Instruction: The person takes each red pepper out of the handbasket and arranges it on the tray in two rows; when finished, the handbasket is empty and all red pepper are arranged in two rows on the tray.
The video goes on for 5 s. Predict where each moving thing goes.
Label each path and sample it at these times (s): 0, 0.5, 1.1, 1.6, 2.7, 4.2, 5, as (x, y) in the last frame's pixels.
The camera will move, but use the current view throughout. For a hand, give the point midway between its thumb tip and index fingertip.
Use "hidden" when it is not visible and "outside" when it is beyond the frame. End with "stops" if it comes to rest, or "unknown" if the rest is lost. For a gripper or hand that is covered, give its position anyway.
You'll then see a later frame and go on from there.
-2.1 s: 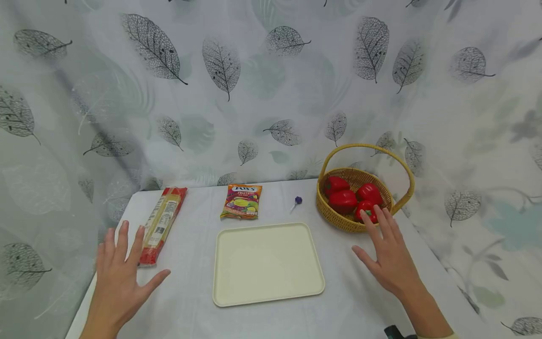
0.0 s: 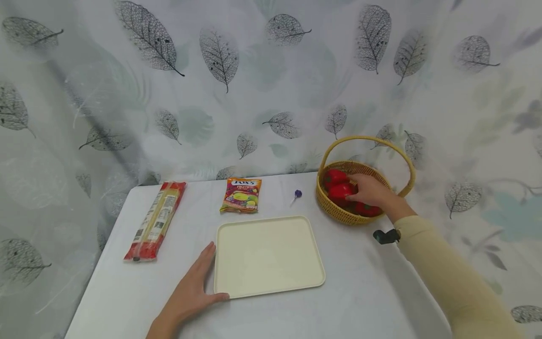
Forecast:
red bell pepper: (340, 193) (341, 191) (341, 189) (343, 185) (345, 182) (314, 189) (291, 196)
right hand: (349, 188) (349, 191) (346, 188) (348, 184) (346, 177) (313, 186) (290, 195)

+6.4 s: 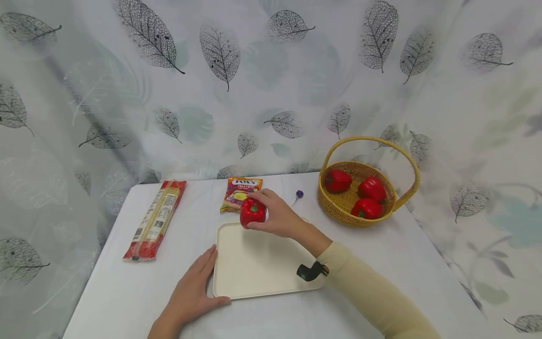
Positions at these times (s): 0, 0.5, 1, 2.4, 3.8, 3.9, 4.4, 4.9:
red bell pepper: (252, 213) (241, 219) (235, 225) stops
right hand: (249, 211) (238, 219) (232, 224) (232, 227) (267, 207) (270, 206) (284, 199) (299, 192)

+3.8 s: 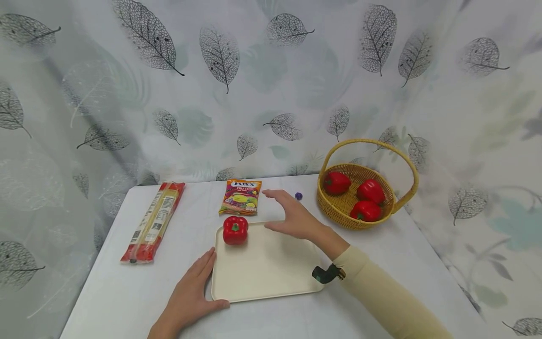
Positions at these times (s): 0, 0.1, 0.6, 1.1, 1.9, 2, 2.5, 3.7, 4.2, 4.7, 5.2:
right hand: (266, 209) (269, 208) (283, 201) (298, 194) (318, 186) (320, 185) (328, 179) (334, 176) (333, 179) (335, 179) (338, 180)

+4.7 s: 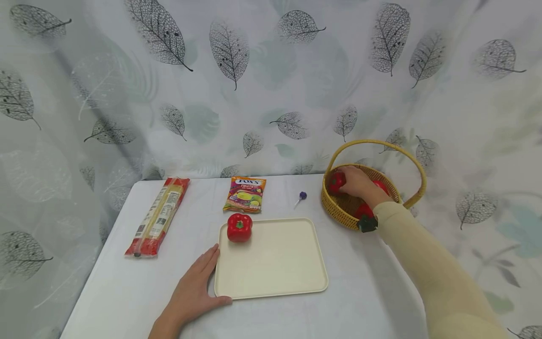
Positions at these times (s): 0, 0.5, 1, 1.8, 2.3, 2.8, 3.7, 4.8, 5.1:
red bell pepper: (337, 181) (339, 181) (343, 182) (345, 183) (343, 183) (343, 183) (338, 186) (327, 195) (323, 202)
right hand: (341, 180) (344, 181) (348, 181) (350, 182) (349, 182) (349, 182) (343, 186) (334, 196) (329, 202)

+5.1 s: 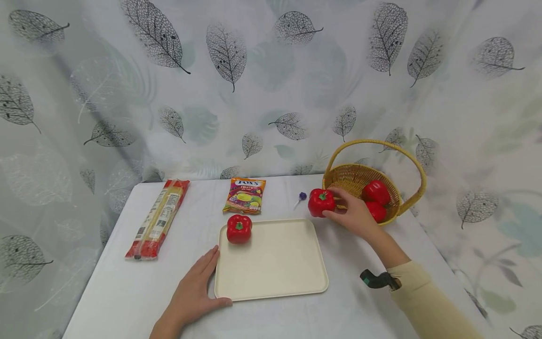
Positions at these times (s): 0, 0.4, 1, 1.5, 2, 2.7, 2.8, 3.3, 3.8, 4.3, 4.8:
red bell pepper: (322, 202) (315, 209) (308, 216) (304, 222) (303, 226) stops
right hand: (328, 202) (322, 208) (314, 215) (310, 221) (308, 225) (309, 225) (309, 225) (314, 221) (321, 216) (334, 202) (350, 199)

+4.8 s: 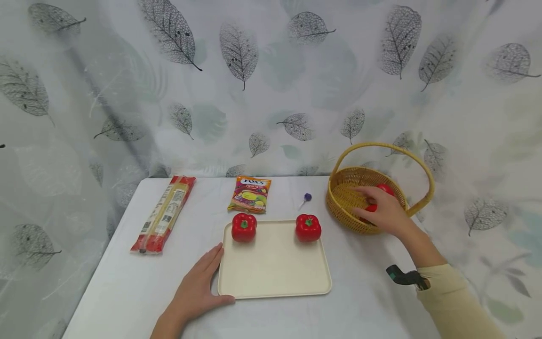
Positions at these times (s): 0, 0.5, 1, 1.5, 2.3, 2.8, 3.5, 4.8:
red bell pepper: (372, 209) (372, 209) (370, 213) (368, 212) (369, 206) (367, 200) (360, 197) (345, 199)
right hand: (357, 202) (363, 209) (369, 216) (371, 214) (369, 205) (370, 198) (365, 194) (348, 196)

